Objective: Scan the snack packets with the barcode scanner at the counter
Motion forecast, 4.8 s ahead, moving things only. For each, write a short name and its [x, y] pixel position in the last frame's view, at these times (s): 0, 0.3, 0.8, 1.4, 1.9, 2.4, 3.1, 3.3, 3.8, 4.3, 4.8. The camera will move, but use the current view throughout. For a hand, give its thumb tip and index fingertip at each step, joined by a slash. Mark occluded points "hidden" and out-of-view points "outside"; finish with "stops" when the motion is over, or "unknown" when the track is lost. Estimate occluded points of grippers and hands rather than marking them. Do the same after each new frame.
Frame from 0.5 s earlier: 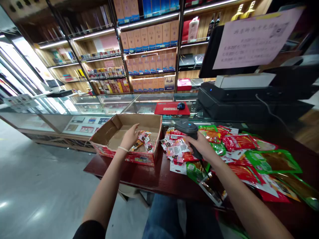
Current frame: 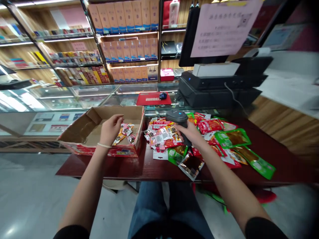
black handheld barcode scanner: [179, 121] [204, 130] [245, 164] [242, 169] [241, 161] [225, 148] [218, 143] [218, 142] [217, 142] [211, 143] [213, 142]
white and brown snack packet: [192, 165] [192, 165] [198, 169] [194, 166] [179, 142] [167, 128] [165, 123] [163, 123] [163, 116] [165, 117] [163, 118]
left hand: [122, 119]/[123, 116] [157, 128]/[159, 124] [196, 172]/[198, 165] [190, 173]/[196, 170] [172, 138]/[170, 139] [167, 137]/[162, 130] [169, 140]/[167, 130] [164, 134]/[161, 126] [167, 122]/[163, 122] [172, 123]/[167, 121] [172, 123]/[165, 122]
right hand: [173, 125]/[179, 126] [197, 134]/[201, 137] [237, 170]/[239, 171] [234, 173]/[236, 176] [232, 165]/[236, 168] [216, 153]/[218, 155] [210, 147]/[215, 155] [211, 147]/[215, 154] [209, 146]/[211, 148] [203, 149]/[206, 147] [206, 146]/[208, 147]

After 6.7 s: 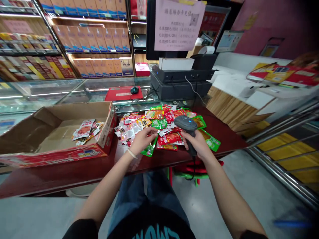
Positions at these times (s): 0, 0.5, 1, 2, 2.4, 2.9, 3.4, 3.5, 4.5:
black handheld barcode scanner: [187, 127] [199, 130] [189, 125] [166, 130] [168, 131] [165, 125] [151, 125] [151, 123] [179, 133]
small red snack packet: [168, 146] [172, 145] [150, 127] [138, 122] [138, 121] [97, 107] [70, 128] stops
green snack packet: [149, 147] [149, 147] [149, 147] [149, 147] [149, 147] [149, 147] [149, 147] [149, 147] [152, 142]
left hand: [159, 136]/[158, 132] [170, 145]/[176, 143] [148, 129]/[148, 127] [137, 127]/[135, 125] [137, 126]/[136, 125] [93, 115]/[96, 110] [81, 118]/[84, 115] [81, 115]/[83, 112] [156, 150]/[152, 138]
right hand: [181, 132]/[186, 134] [193, 134]/[196, 137] [182, 129]/[187, 133] [160, 137]/[164, 133] [162, 138]/[167, 138] [158, 131]/[163, 133] [144, 130]/[150, 132] [144, 130]/[150, 131] [172, 138]/[176, 139]

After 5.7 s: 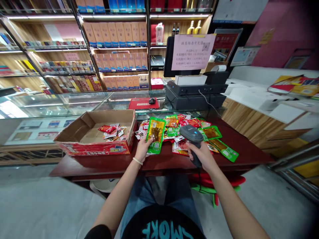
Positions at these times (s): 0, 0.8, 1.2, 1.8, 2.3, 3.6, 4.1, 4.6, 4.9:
black handheld barcode scanner: [193, 137] [182, 134] [170, 126] [174, 125] [181, 129] [175, 131] [172, 136] [172, 137] [176, 133]
green snack packet: [156, 135] [151, 126] [114, 112] [120, 128] stops
left hand: [154, 138]/[154, 135] [148, 130]/[148, 126] [114, 119]/[112, 116] [139, 122]/[140, 119] [145, 139]/[149, 135] [150, 130]/[148, 129] [149, 131]/[148, 129] [149, 131]/[148, 129] [149, 126]/[149, 126]
right hand: [186, 142]/[189, 144] [174, 139]/[179, 140] [164, 131]/[169, 134] [169, 129]/[174, 132] [175, 133]/[179, 137] [170, 135]/[175, 139] [168, 140]/[171, 137] [168, 141]/[171, 139] [170, 138]/[174, 139]

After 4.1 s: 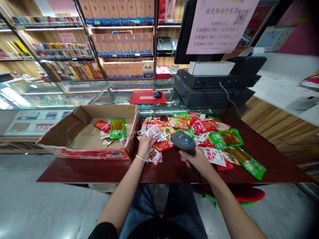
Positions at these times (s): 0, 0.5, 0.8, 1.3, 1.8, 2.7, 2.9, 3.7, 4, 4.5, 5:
black handheld barcode scanner: [184, 144] [184, 145] [190, 142] [177, 139] [182, 140] [193, 144] [194, 142] [188, 134] [188, 135] [185, 139] [186, 138]
small pink and white snack packet: [154, 133] [154, 134] [154, 132] [118, 129] stops
small pink and white snack packet: [155, 156] [155, 156] [155, 156] [155, 156] [155, 156] [156, 156] [158, 139] [152, 136] [149, 131] [154, 131] [156, 129]
left hand: [154, 134]/[153, 130] [154, 134]/[153, 131] [155, 129]/[154, 129] [112, 123]/[113, 118] [127, 127]/[128, 123] [158, 152]/[154, 150] [159, 140]/[156, 137] [153, 132]/[155, 132] [147, 129]/[152, 126] [157, 133]/[154, 129] [158, 134]/[156, 130]
right hand: [179, 150]/[182, 145] [179, 152]/[182, 147] [182, 148]/[186, 148] [169, 146]/[175, 147] [175, 147]/[181, 147] [185, 151]/[190, 153] [187, 150]/[192, 151] [182, 140]/[188, 142] [181, 140]/[187, 141] [180, 145]/[183, 141] [180, 144]/[185, 142]

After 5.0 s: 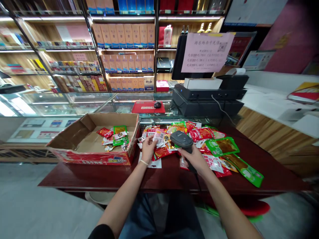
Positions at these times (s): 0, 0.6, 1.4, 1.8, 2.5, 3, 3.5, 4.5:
black handheld barcode scanner: [183, 143] [171, 122] [180, 128] [179, 126] [181, 128] [181, 128] [176, 133] [180, 123]
small pink and white snack packet: [156, 137] [136, 139] [108, 141] stops
small pink and white snack packet: [158, 142] [158, 142] [158, 142] [159, 141] [159, 136] [156, 127] [152, 127] [147, 112]
left hand: [158, 140]/[155, 136] [116, 130]/[115, 125] [159, 137]/[157, 131] [162, 146]/[156, 138] [156, 134]/[153, 133] [157, 131]/[153, 127] [155, 131]/[150, 128] [142, 118]/[139, 115]
right hand: [178, 148]/[182, 147] [164, 131]/[169, 129] [174, 134]/[178, 135] [174, 130]/[177, 132] [176, 132]/[179, 137] [176, 131]/[180, 139] [172, 138]/[174, 139] [174, 127]/[176, 131]

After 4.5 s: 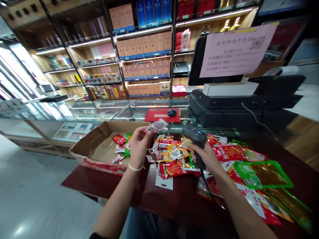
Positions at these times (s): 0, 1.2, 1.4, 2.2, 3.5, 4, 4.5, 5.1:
black handheld barcode scanner: [196, 139] [205, 139] [206, 140] [202, 141] [200, 141] [191, 146] [194, 143] [188, 139]
small pink and white snack packet: [156, 126] [121, 157] [121, 157] [121, 157] [121, 157] [121, 157] [121, 157] hidden
small yellow and white snack packet: [174, 153] [174, 153] [174, 152] [172, 140] [166, 137] [165, 136] [166, 136] [130, 124]
left hand: [151, 132]/[149, 128] [175, 143]/[177, 139] [175, 151]/[174, 143] [171, 140]/[169, 141] [165, 139]/[162, 139] [163, 139]/[161, 137] [164, 139]/[162, 137] [124, 127]/[125, 124]
right hand: [188, 144]/[191, 147] [198, 143]/[201, 144] [200, 143]/[202, 145] [195, 144]/[200, 149] [193, 145]/[198, 150] [186, 151]/[190, 152] [188, 148]/[194, 152] [180, 143]/[185, 148]

